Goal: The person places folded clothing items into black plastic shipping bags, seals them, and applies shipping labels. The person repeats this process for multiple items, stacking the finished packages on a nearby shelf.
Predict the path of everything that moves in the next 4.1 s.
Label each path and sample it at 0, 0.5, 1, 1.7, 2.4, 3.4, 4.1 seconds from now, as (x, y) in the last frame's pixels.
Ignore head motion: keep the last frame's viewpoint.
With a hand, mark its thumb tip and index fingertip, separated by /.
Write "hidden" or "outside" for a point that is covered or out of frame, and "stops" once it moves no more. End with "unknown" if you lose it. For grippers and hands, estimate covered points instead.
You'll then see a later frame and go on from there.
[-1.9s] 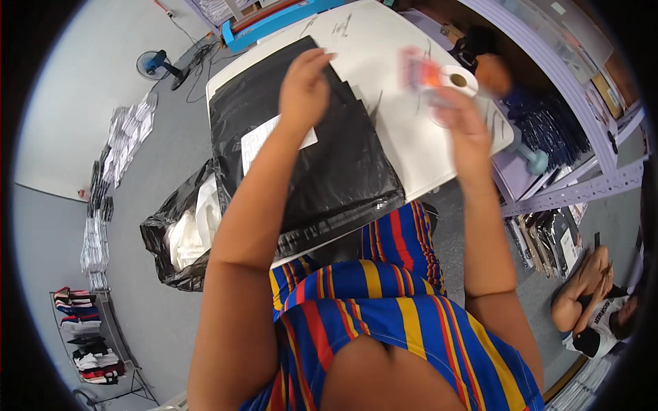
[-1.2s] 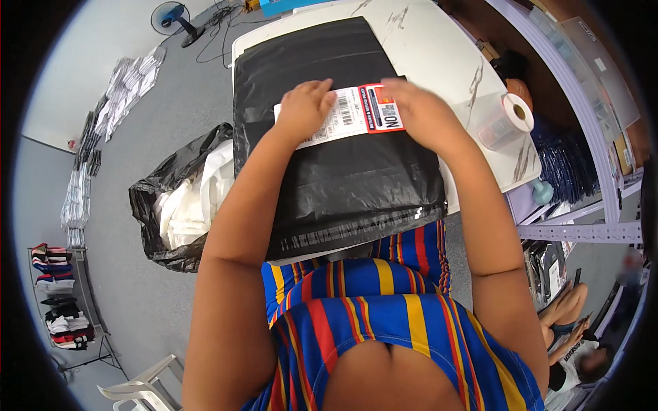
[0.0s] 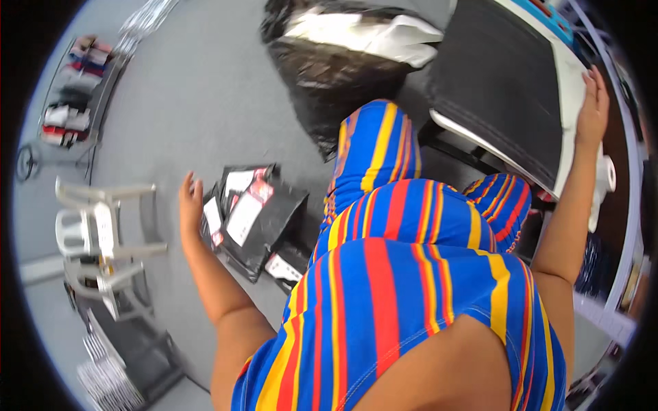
left hand: (199, 181)/(193, 173) (465, 79)/(476, 68) (570, 191)/(578, 191) (568, 205)/(575, 210) (568, 201)/(575, 211) (567, 199)/(571, 208) (581, 178)/(586, 191)
right hand: (590, 79)/(592, 68) (548, 271)/(555, 273) (510, 328)/(505, 325) (521, 333)/(502, 333) (517, 331)/(504, 333) (514, 332)/(510, 330) (517, 352)/(518, 349)

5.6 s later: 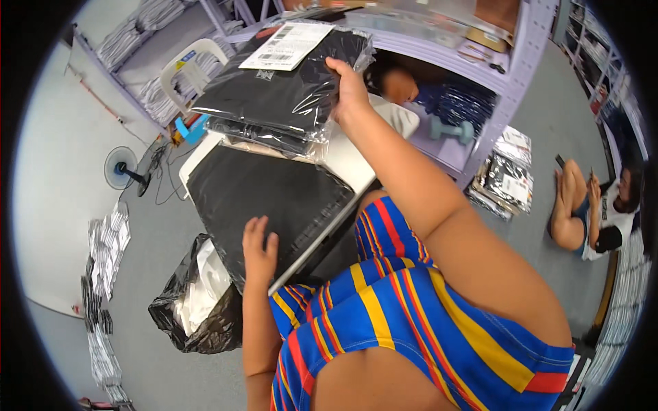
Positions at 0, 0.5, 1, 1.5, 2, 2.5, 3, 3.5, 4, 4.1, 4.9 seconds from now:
stack of bagged dark garments: (280, 84) (280, 94) (305, 98) (309, 85) stops
stack of bagged black and beige garments: hidden hidden hidden (504, 183) (504, 183) (502, 186) (499, 187) (500, 189) (511, 187) (519, 187) (518, 115)
black shirt in clear wrap: hidden hidden hidden (508, 181) (508, 181) (508, 186) (506, 185) (506, 186) (518, 184) (526, 184) (552, 107)
white barcode shipping label: hidden hidden hidden (513, 187) (513, 187) (513, 191) (512, 190) (511, 187) (524, 186) (534, 189) (602, 112)
left hand: (273, 237)/(264, 219) (277, 268)/(265, 251) (277, 268)/(265, 251) (256, 255)/(248, 239) (347, 167)/(353, 158) (363, 162)/(371, 155) unknown
right hand: (330, 58)/(325, 61) (312, 72)/(312, 74) (331, 87)/(334, 93) (431, 158)/(415, 157) (500, 204)/(493, 211) (502, 198)/(497, 211) (503, 194)/(496, 204) (502, 196)/(500, 200) (516, 197)/(516, 198) (525, 200)/(522, 198) (593, 154)/(578, 133)

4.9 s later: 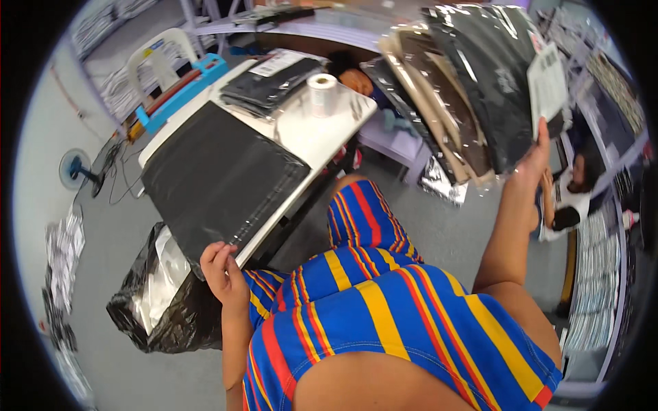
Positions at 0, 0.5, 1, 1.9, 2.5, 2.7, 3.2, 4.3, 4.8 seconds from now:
stack of bagged black and beige garments: (468, 92) (264, 44) (266, 58) (265, 61) stops
black shirt in clear wrap: (499, 82) (269, 26) (267, 44) (266, 49) (269, 49) (269, 49) (272, 54) (324, 252) (287, 252)
black plastic mailer bag: (224, 185) (224, 185) (224, 185) (224, 185) (224, 185) (224, 185) (224, 185) (213, 188) (204, 182)
white barcode shipping label: (548, 87) (295, 10) (285, 32) (279, 43) (306, 131) (320, 135) (326, 127) (318, 136) (318, 136)
left hand: (228, 258)/(228, 246) (210, 280)/(206, 271) (198, 257)/(196, 247) (200, 264)/(197, 252) (207, 234)/(206, 220) (234, 155)/(236, 137) (264, 70)/(259, 61) (228, 264)/(223, 254) (203, 255)/(183, 244)
right hand: (540, 118)/(525, 104) (303, 25)/(298, 27) (293, 47)/(289, 48) (284, 50)/(284, 57) (347, 120)/(336, 115) (358, 142)/(345, 138) (374, 136)/(355, 124) (359, 170)/(349, 184) (327, 186)/(308, 202)

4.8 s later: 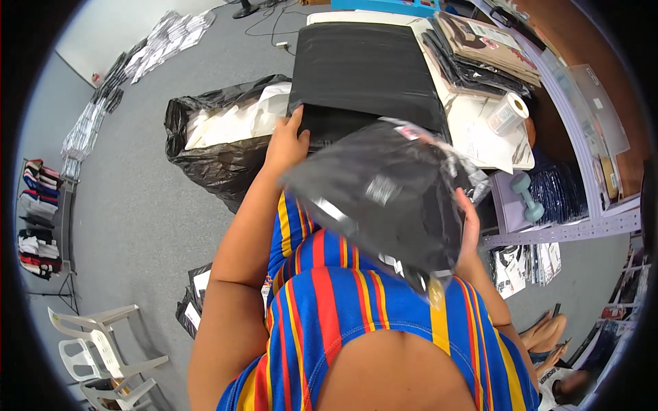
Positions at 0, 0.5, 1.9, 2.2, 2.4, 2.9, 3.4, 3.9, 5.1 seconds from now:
black shirt in clear wrap: (386, 200) (363, 209) hidden hidden hidden hidden hidden hidden hidden
black plastic mailer bag: (365, 82) (362, 95) (380, 80) (360, 6) (385, 56) (376, 139) stops
left hand: (310, 132)/(301, 107) (305, 169)/(304, 151) unknown
right hand: (465, 190)/(442, 184) (459, 280)/(441, 271) unknown

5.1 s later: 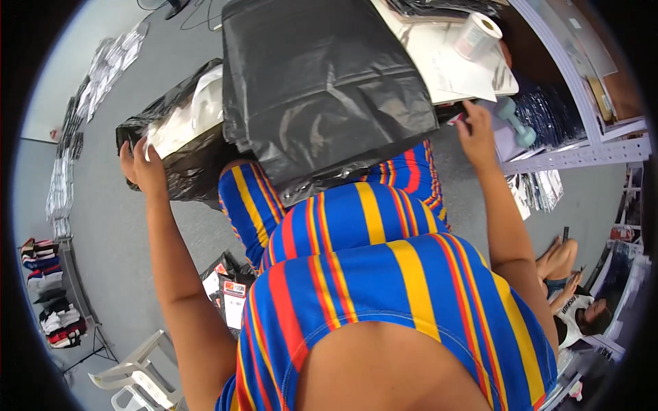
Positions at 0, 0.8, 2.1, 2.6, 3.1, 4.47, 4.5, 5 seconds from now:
black plastic mailer bag: (329, 98) (332, 94) (320, 66) stops
white barcode shipping label: (461, 76) (461, 76) (364, 146) (268, 188) (246, 219) (276, 193) (276, 186) (490, 36)
white packing slip: hidden hidden (372, 146) (343, 142) (357, 117) (323, 112) stops
left hand: (151, 147)/(142, 134) (273, 186)/(269, 186) (326, 144)/(332, 144) (235, 172)/(256, 175) (239, 224)/(220, 206) (265, 188)/(267, 178) (261, 186)/(262, 177) (163, 132)/(157, 109)
right hand: (460, 122)/(465, 102) (436, 130)/(433, 122) (410, 128)/(415, 106) (399, 125)/(402, 129) (391, 103)/(390, 94) (317, 169)/(320, 147) (326, 157)/(332, 136) (531, 71)/(533, 69)

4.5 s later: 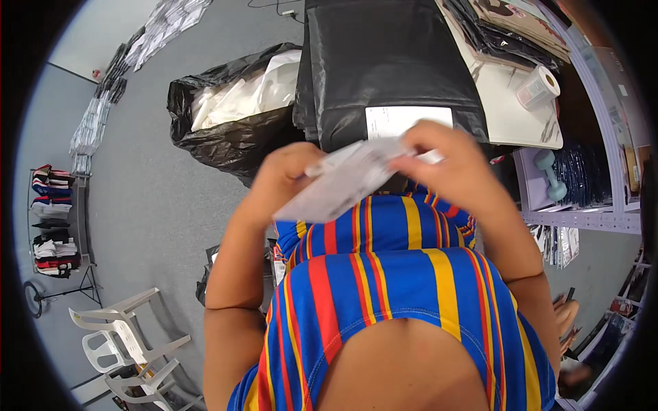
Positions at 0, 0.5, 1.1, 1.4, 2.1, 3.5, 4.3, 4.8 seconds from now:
black plastic mailer bag: (395, 77) (395, 77) (411, 90) (424, 70) (391, 87) (512, 72) stops
white barcode shipping label: (341, 182) (549, 90) (560, 85) (591, 86) (377, 2) (392, 34) stops
white packing slip: (409, 123) (409, 123) (435, 134) (478, 113) hidden hidden hidden hidden
left hand: (321, 178)/(325, 169) (221, 99)/(221, 75) (385, 162)/(407, 140) (389, 158)/(402, 139) (368, 33)/(365, 27) (487, 58)/(493, 50) (530, 97)/(535, 85) (529, 94)/(537, 86)
right hand: (398, 167)/(406, 149) (579, 131)/(580, 129) (585, 131)/(588, 125) (607, 133)/(607, 124) (409, 14)/(407, 16) (551, 104)/(553, 101) (537, 103)/(543, 100) (539, 109)/(540, 103)

